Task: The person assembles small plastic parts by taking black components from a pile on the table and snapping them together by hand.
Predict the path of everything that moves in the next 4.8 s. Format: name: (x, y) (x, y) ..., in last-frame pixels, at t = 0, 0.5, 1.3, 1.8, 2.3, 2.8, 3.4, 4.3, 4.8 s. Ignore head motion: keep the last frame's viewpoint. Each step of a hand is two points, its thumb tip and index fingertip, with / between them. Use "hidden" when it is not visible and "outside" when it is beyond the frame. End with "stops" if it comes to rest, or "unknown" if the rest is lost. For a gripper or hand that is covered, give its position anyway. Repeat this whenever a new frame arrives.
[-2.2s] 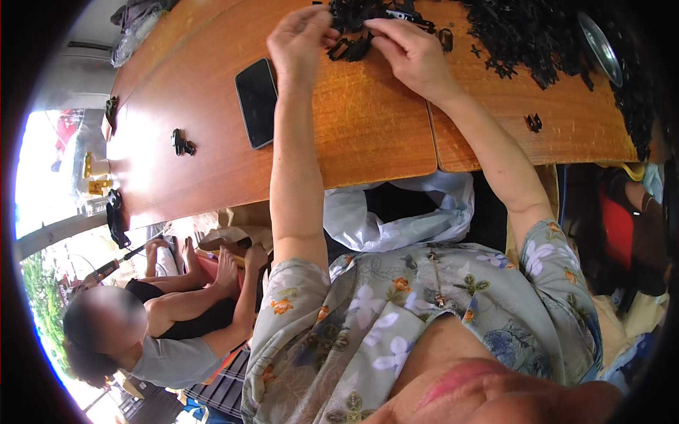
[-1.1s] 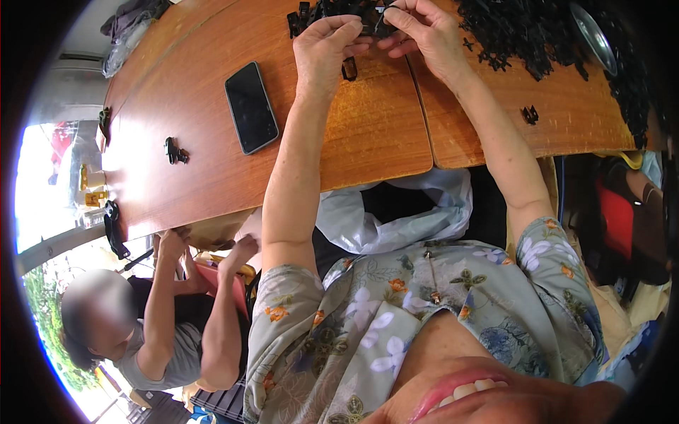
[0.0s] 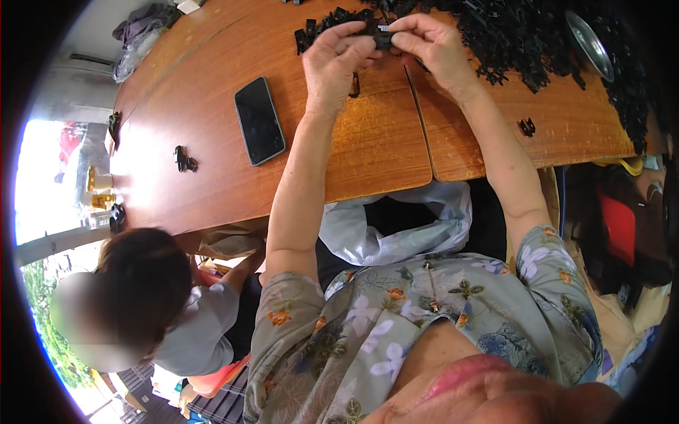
black plastic clip: hidden (383, 59) (379, 43) (379, 38) (365, 45) (365, 37) hidden hidden hidden
black plastic loop frame: (354, 85) (354, 85) (354, 85) (354, 85) (354, 85) (354, 85) (335, 64) hidden hidden
left hand: (363, 37)/(357, 26) (332, 34)/(333, 27) (368, 51)/(375, 32) (368, 39)/(372, 20) (376, 40)/(372, 22) (335, 24)/(352, 13) (329, 39)/(334, 31) (364, 54)/(364, 44) (357, 43)/(362, 36)
right hand: (397, 33)/(392, 28) (390, 51)/(389, 48) (398, 36)/(397, 36) (399, 33)/(401, 32) (387, 40)/(389, 42) (367, 54)/(372, 60) (442, 9)/(434, 5) (425, 31)/(433, 35) (404, 31)/(416, 40)

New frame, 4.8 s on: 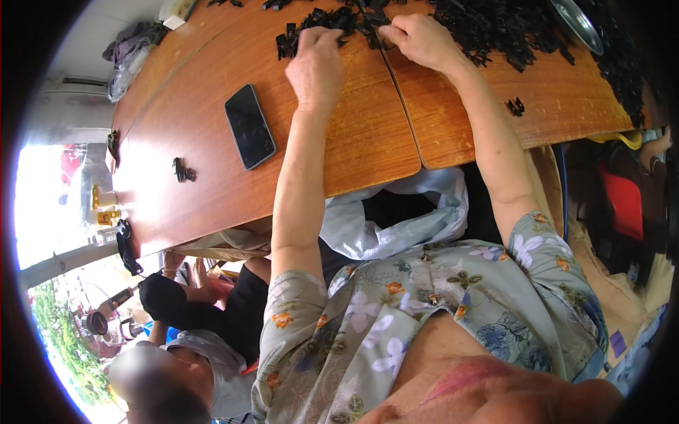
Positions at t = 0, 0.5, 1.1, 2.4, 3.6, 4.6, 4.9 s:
black plastic clip: hidden (385, 44) (352, 41) hidden hidden hidden hidden
black plastic clip: hidden hidden hidden (364, 55) (353, 41) (348, 46) (349, 46)
left hand: (336, 45)/(341, 37) (356, 57)/(351, 50) (336, 37)/(343, 47) (287, 47)/(280, 45) (327, 32)/(342, 49) (322, 31)/(343, 53) (321, 31)/(341, 53)
right hand: (382, 27)/(395, 35) (385, 33)/(397, 37) (359, 50)/(359, 32) (367, 49)/(364, 46) (369, 29)/(367, 30) (362, 39)/(362, 37) (361, 38)/(362, 37)

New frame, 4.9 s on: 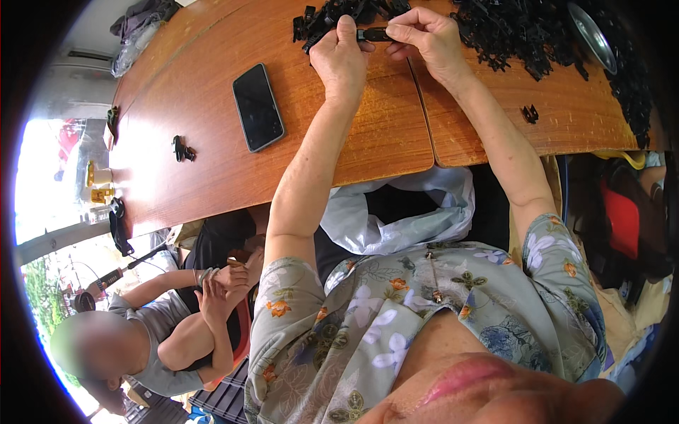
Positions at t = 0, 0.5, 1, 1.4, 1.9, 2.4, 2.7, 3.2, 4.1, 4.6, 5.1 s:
black plastic clip: hidden hidden hidden hidden hidden (376, 53) (394, 22) (383, 24) (381, 32) hidden hidden
handful of black plastic clips: hidden hidden (346, 58) (351, 61) (344, 57) (337, 52) (349, 57) (361, 61) (364, 64) (352, 65) (341, 66)
left hand: (347, 16)/(364, 42) (358, 17)/(362, 39) (350, 21)/(357, 27) (357, 28)/(358, 22) (384, 31)/(382, 22) (338, 16)/(340, 20) (356, 24)/(359, 28) (366, 26)/(373, 27) (373, 22)/(376, 31) (282, 16)/(278, 15) (339, 26)/(329, 13)
right hand: (387, 29)/(388, 28) (377, 30)/(383, 24) (441, 12)/(452, 17) outside/(427, 4) (405, 31)/(403, 25) (381, 50)/(371, 40) (396, 21)/(390, 14) (400, 12)/(394, 11) (389, 28)/(387, 28) (384, 36)/(378, 32) (383, 37)/(378, 33)

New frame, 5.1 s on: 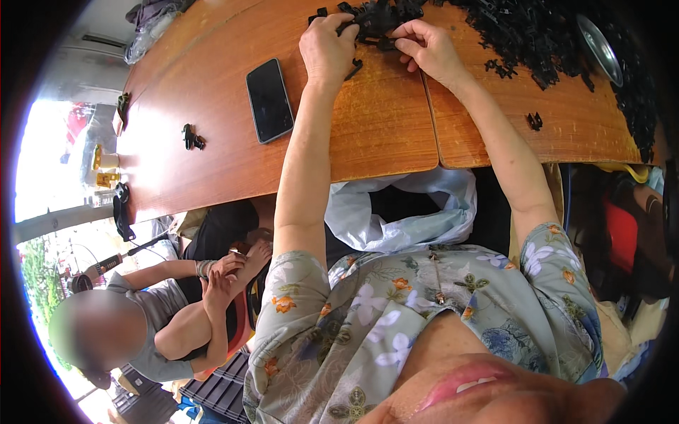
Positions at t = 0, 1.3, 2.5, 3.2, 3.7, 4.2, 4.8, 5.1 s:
handful of black plastic clips: (353, 68) (351, 70) (372, 61) (325, 47) (342, 56) (321, 50) hidden hidden
left hand: (353, 29)/(345, 16) (379, 32)/(374, 49) (377, 20)/(383, 30) (326, 11)/(335, 8) (353, 18)/(360, 17) (325, 17)/(324, 17) (377, 28)/(376, 22) (405, 50)/(413, 42)
right hand: (395, 42)/(390, 37) (408, 28)/(406, 29) (389, 36)/(398, 46) (425, 31)/(421, 23) (405, 24)/(403, 13) (443, 27)/(425, 21) (446, 49)/(433, 39) (450, 40)/(450, 41)

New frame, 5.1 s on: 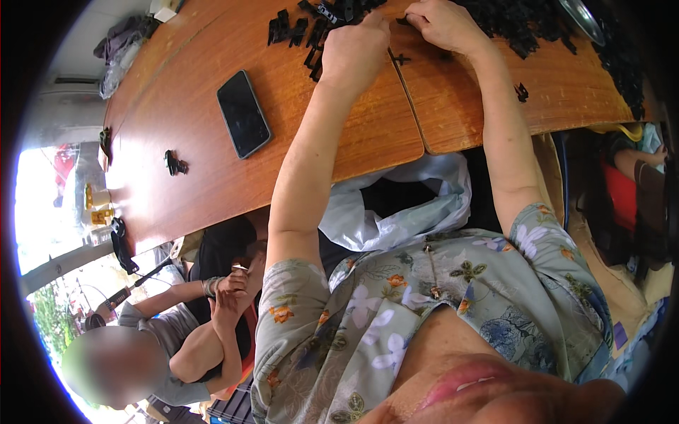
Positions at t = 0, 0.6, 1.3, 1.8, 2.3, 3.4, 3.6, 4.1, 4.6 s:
small black plastic piece: (404, 21) (402, 4) (198, 125) (182, 148) stops
handful of black plastic clips: hidden hidden hidden (367, 61) (352, 61) (347, 59) (350, 61) (357, 60) (358, 56)
left hand: (374, 37)/(382, 28) (375, 42)/(371, 35) (414, 43)/(412, 30) (382, 32)/(377, 23) (367, 24)/(360, 14) (346, 25)/(349, 25) (355, 24)/(357, 25) (366, 19)/(371, 26) (356, 17)/(361, 15)
right hand: (421, 20)/(421, 21) outside (198, 55)/(201, 58) (399, 7)/(392, 5) (385, 26)/(375, 22) (383, 19)/(375, 15) (376, 22)/(369, 15) (375, 20)/(372, 12) (386, 17)/(374, 9)

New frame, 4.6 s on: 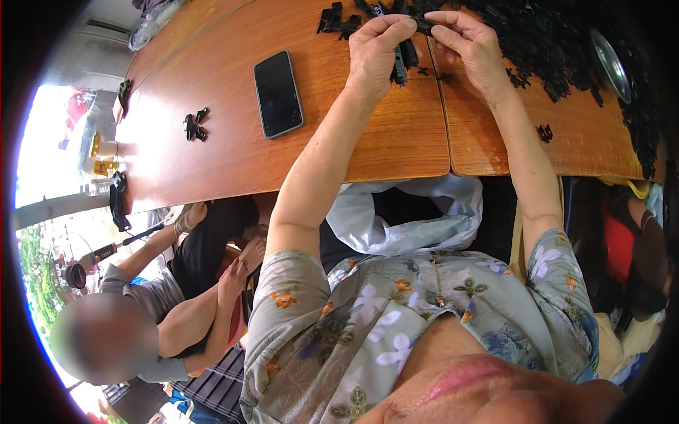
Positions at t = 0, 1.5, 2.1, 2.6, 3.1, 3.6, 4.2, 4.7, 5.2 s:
handful of black plastic clips: (403, 60) (391, 66) (384, 62) hidden hidden hidden hidden hidden hidden
left hand: (410, 22)/(414, 22) (411, 38)/(409, 22) (404, 30)/(401, 19) (434, 198)/(430, 193) (445, 211)/(445, 194) (406, 37)/(404, 36) (344, 18)/(347, 20) (336, 20)/(337, 24) (344, 18)/(350, 24)
right hand: (437, 29)/(427, 19) (433, 30)/(436, 30) (421, 35)/(424, 44) (490, 35)/(504, 37) (457, 35)/(450, 29) (436, 38)/(432, 33) (418, 39)/(417, 32) (435, 29)/(433, 16) (405, 36)/(395, 27)

